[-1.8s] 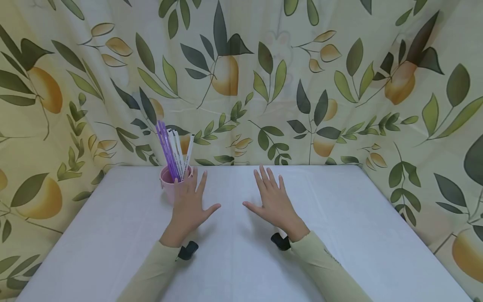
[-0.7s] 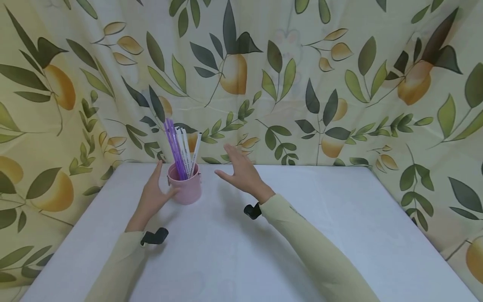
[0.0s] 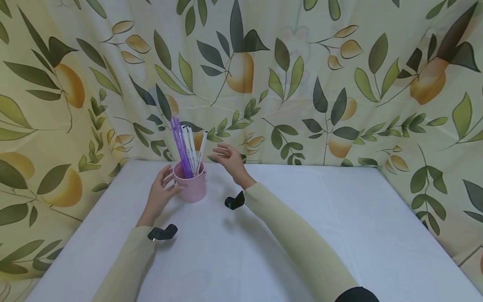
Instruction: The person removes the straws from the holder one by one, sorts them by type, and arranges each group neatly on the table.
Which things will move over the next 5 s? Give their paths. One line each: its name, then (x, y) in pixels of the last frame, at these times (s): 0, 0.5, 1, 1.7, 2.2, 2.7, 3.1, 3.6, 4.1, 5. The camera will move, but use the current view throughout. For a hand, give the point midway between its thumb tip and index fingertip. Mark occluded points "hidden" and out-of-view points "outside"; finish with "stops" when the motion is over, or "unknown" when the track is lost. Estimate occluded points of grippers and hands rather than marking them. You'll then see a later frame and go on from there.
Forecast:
white paper-wrapped straw: (201, 154) (201, 154) (201, 154) (202, 145) (218, 119) (255, 124) (282, 164) (289, 187) (287, 189) (292, 189)
right hand: (222, 150) (213, 154) (207, 155) (210, 139) (226, 112) (261, 129) (284, 165) (291, 187) (289, 189) (284, 176)

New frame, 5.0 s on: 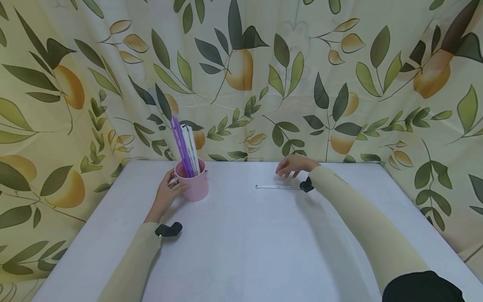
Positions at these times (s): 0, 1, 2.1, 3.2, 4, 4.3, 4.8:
white paper-wrapped straw: hidden (194, 150) (194, 151) (202, 132) (229, 118) (252, 147) (281, 179)
right hand: (286, 174) (216, 143) (202, 149) (208, 123) (234, 117) (257, 149) (283, 180)

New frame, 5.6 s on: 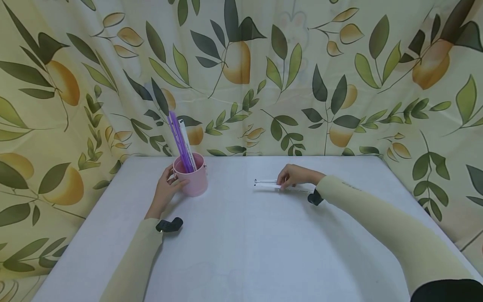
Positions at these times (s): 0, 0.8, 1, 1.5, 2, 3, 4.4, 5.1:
right hand: (287, 188) (285, 190) (285, 189) (287, 183) (276, 166) (215, 142) (193, 147) (180, 154)

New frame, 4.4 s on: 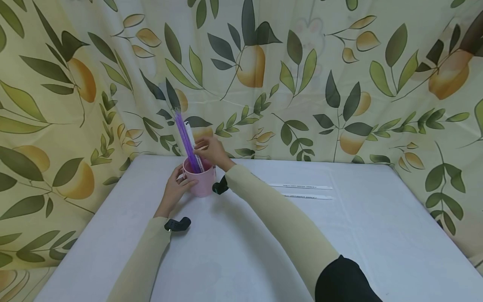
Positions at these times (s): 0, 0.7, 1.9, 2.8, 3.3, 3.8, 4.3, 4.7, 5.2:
purple plastic straw: hidden (181, 146) (181, 141) (197, 111) (232, 158) (279, 195) (294, 207) (298, 209) (300, 216)
right hand: (203, 147) (191, 154) (191, 151) (206, 118) (241, 162) (283, 196) (298, 208) (301, 211) (301, 217)

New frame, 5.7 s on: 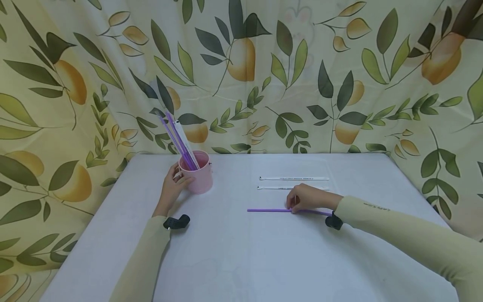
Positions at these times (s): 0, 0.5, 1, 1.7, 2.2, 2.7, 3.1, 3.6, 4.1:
right hand: (297, 211) (298, 210) (291, 192) (265, 152) (220, 135) (203, 139) (198, 143) (195, 148) (190, 156)

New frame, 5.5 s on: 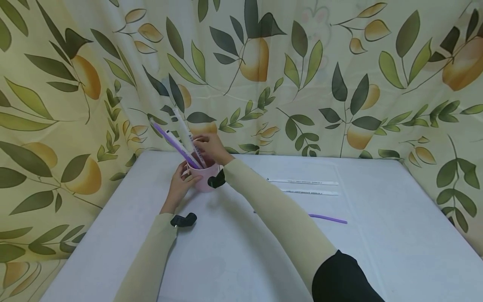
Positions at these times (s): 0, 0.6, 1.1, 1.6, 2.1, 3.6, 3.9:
white wrapped straw with print: (189, 138) (188, 115) (193, 89) (231, 104) (273, 127) (293, 173) (293, 175)
right hand: (202, 141) (199, 117) (209, 98) (239, 105) (280, 127) (300, 173) (301, 173)

